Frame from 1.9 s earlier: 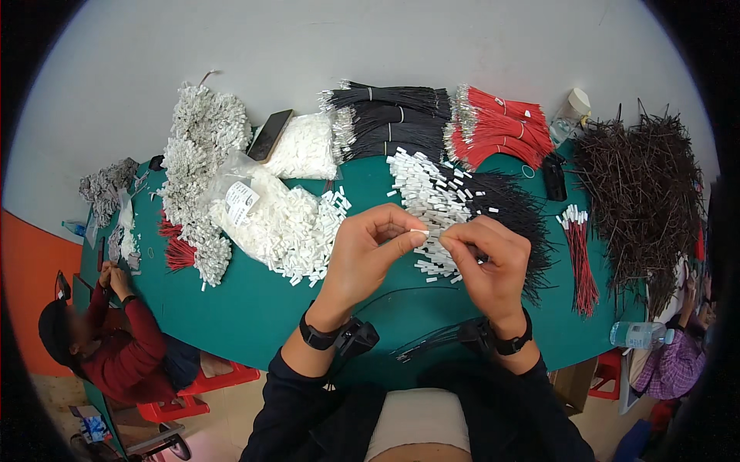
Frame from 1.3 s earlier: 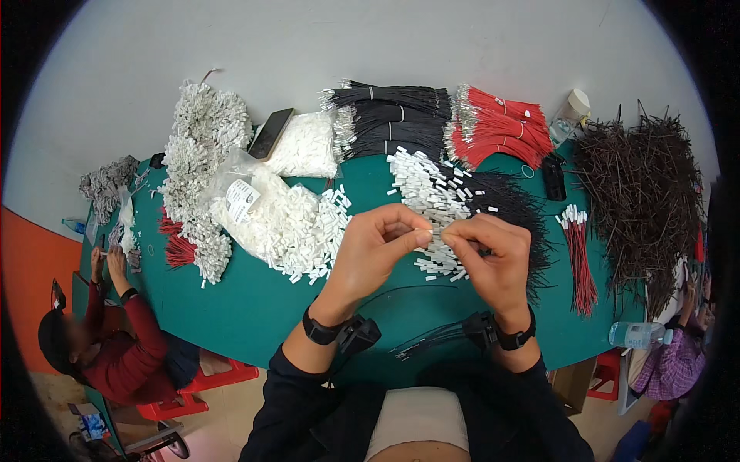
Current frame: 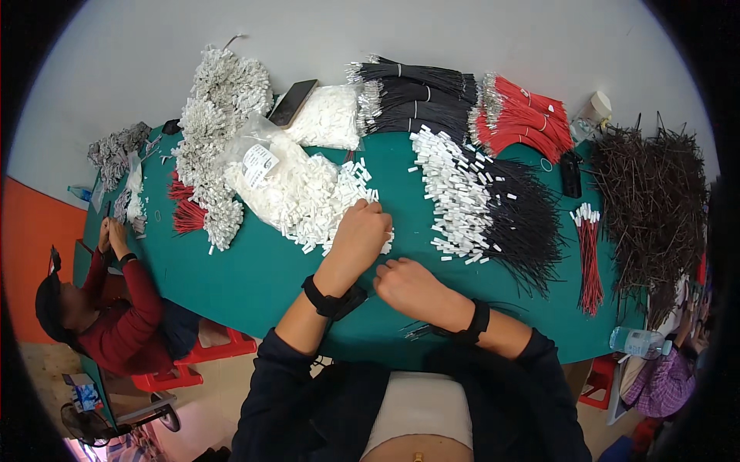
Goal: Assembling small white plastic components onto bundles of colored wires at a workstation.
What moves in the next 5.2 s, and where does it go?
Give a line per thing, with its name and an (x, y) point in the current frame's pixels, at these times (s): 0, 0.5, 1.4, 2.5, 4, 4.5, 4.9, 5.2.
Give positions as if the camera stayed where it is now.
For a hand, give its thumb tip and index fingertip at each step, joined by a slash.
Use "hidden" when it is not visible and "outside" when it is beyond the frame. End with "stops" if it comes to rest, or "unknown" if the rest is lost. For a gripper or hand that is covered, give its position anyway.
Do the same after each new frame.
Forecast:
white plastic connector sleeve: hidden hidden (429, 235) (451, 205) (460, 213) (461, 214) (456, 212) (458, 218)
thin black wire: (414, 270) (417, 287) (481, 249) (528, 243) (519, 239) (522, 241) stops
left hand: (385, 236)/(385, 231) (391, 236)/(388, 230) (422, 235)/(426, 231) (438, 198)/(449, 196) (447, 203)/(452, 205) (451, 212)/(455, 200) (452, 216)/(455, 200) (456, 223)/(458, 208)
right hand: (388, 289)/(390, 287) (418, 287)/(415, 281) (460, 243)/(464, 234) (485, 229)/(489, 221) (488, 225)/(492, 223) stops

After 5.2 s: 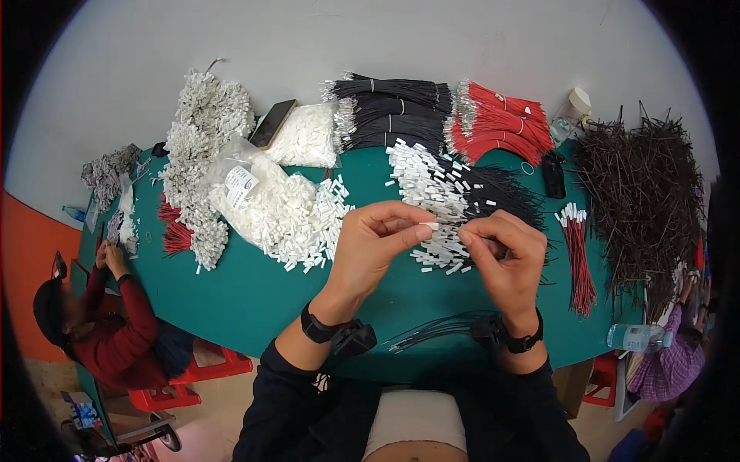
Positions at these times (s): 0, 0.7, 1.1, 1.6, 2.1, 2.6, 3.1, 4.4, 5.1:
white plastic connector sleeve: (429, 226) (431, 235) (437, 238) (460, 188) hidden hidden hidden hidden hidden
thin black wire: (495, 243) (488, 251) (486, 252) (498, 208) hidden hidden hidden hidden hidden
white plastic connector sleeve: hidden hidden hidden hidden hidden (397, 217) (427, 207) (430, 218) (432, 229)
thin black wire: hidden hidden hidden hidden (443, 315) (449, 315) (496, 241) (496, 244) (491, 248)
left hand: (426, 231)/(428, 217) (428, 240)/(429, 231) (432, 243)/(432, 236) (396, 217)/(396, 200) (364, 236)/(365, 234) (395, 223)/(397, 217) (415, 205)/(421, 199) (423, 221)/(427, 204) (428, 232)/(428, 219)
right hand: (464, 233)/(468, 229) (459, 242)/(459, 233) (454, 242)/(456, 234) (467, 218)/(470, 207) (414, 332)/(412, 331) (419, 320)/(422, 316) (463, 231)/(463, 226) (468, 229)/(468, 221) (461, 235)/(463, 229)

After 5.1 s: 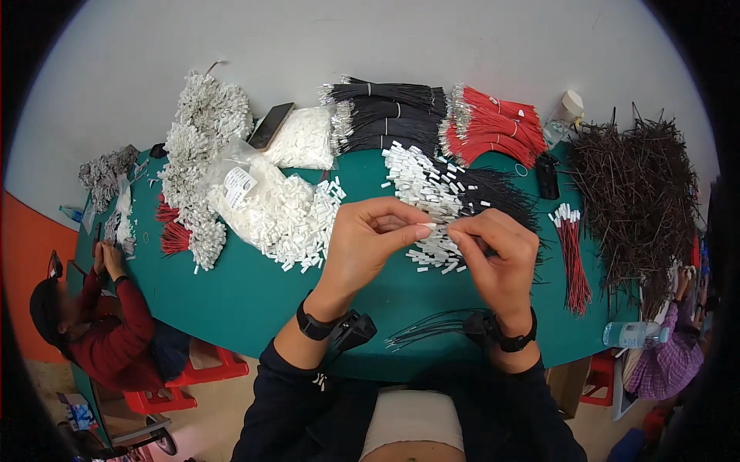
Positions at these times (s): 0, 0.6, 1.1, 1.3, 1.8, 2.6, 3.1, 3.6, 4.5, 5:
thin black wire: (486, 245) (483, 246) (479, 246) (480, 242) (491, 215) hidden hidden hidden hidden hidden
white plastic connector sleeve: hidden hidden hidden hidden hidden (399, 202) (420, 223) stops
thin black wire: hidden hidden hidden hidden hidden (414, 315) (480, 240) (482, 245) stops
left hand: (424, 230)/(424, 217) (424, 232)/(424, 221) (428, 235)/(426, 226) (427, 232)/(425, 224) (372, 215)/(372, 208) (402, 208)/(406, 199) (418, 227)/(421, 215) stops
right hand: (456, 232)/(459, 227) (453, 236)/(454, 226) (450, 233)/(449, 226) (449, 233)/(448, 225) (471, 219)/(472, 209) (397, 320)/(395, 317) (450, 234)/(453, 226) (455, 235)/(455, 226) stops

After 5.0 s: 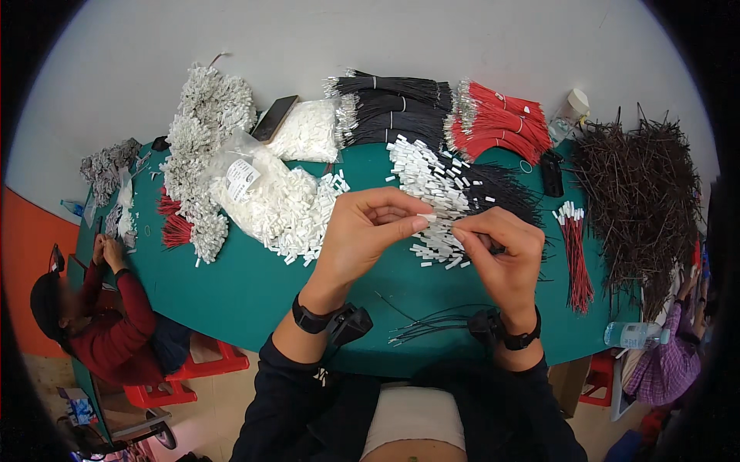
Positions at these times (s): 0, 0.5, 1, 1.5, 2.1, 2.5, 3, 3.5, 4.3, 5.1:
white plastic connector sleeve: hidden hidden hidden hidden hidden (385, 213) (417, 212) (418, 213) (422, 213) (427, 217)
thin black wire: (412, 319) (412, 319) (412, 319) (408, 315) (410, 299) (436, 272) (481, 237) stops
left hand: (425, 224)/(426, 208) (431, 234)/(431, 223) (414, 215)/(414, 208) (357, 219)/(358, 217) (362, 219)/(357, 217) (376, 218)/(370, 213) (415, 216)/(415, 203) (417, 219)/(417, 205) (416, 216)/(417, 204) (421, 221)/(419, 206)
right hand: (461, 231)/(460, 223) (456, 235)/(456, 228) (460, 222)/(462, 213) (391, 302)/(394, 295) (388, 282)/(389, 278) (431, 241)/(424, 237) (449, 228)/(453, 221) (452, 228)/(455, 221) stops

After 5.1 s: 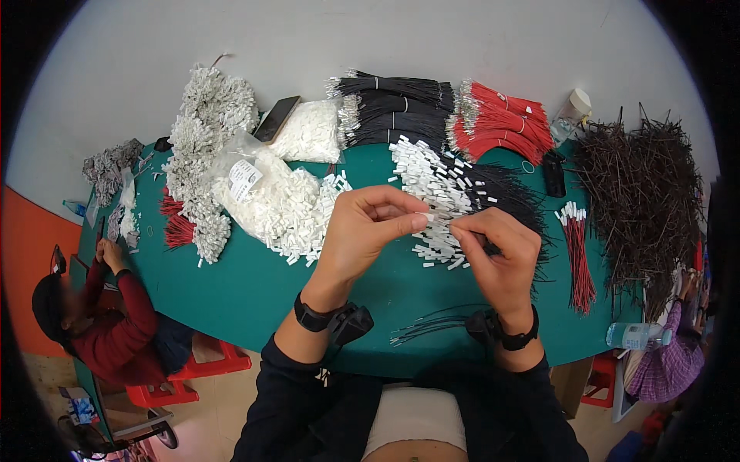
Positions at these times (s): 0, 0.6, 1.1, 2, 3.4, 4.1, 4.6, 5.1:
white plastic connector sleeve: hidden hidden hidden hidden (412, 203) (417, 207) (420, 214) (425, 221)
thin black wire: hidden hidden hidden hidden (442, 304) (432, 317) (486, 240) (496, 243)
left hand: (423, 221)/(421, 206) (429, 229)/(426, 217) (432, 227)/(429, 218) (372, 235)/(375, 226) (410, 208)/(414, 193) (413, 215)/(416, 202) (417, 221)/(420, 207) (422, 227)/(423, 213)
right hand: (458, 229)/(459, 222) (456, 233)/(457, 228) (455, 231)/(456, 225) (464, 251)/(463, 239) (418, 297)/(419, 290) (428, 293)/(427, 290) (456, 241)/(458, 235) (465, 232)/(466, 224)

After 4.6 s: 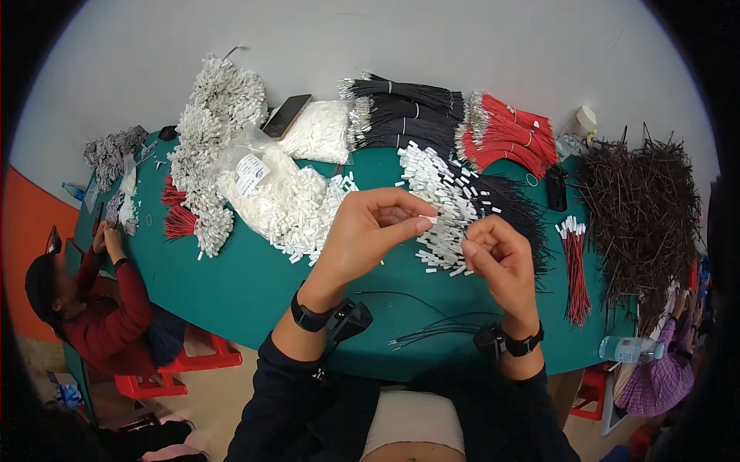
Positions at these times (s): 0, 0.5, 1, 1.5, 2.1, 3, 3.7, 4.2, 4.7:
white plastic connector sleeve: (429, 219) (433, 226) (435, 228) (439, 232) (444, 237) (449, 238) hidden hidden hidden
thin black wire: (414, 297) (414, 297) (414, 297) (414, 297) (414, 297) (414, 297) (414, 297) (406, 299) (477, 229)
left hand: (426, 226)/(429, 212) (430, 232)/(432, 218) (433, 234)/(434, 220) (437, 237)/(436, 224) (438, 240)/(437, 230) (441, 242)/(441, 234) (375, 255)/(381, 247) (383, 249)/(380, 250) (420, 221)/(425, 218)
right hand: (462, 247)/(464, 241) (472, 239)/(473, 231) (472, 241)/(474, 232) (473, 245)/(472, 235) (470, 248)/(472, 239) (465, 247)/(465, 238) (406, 296)/(407, 290) (399, 297)/(400, 296) (473, 226)/(467, 217)

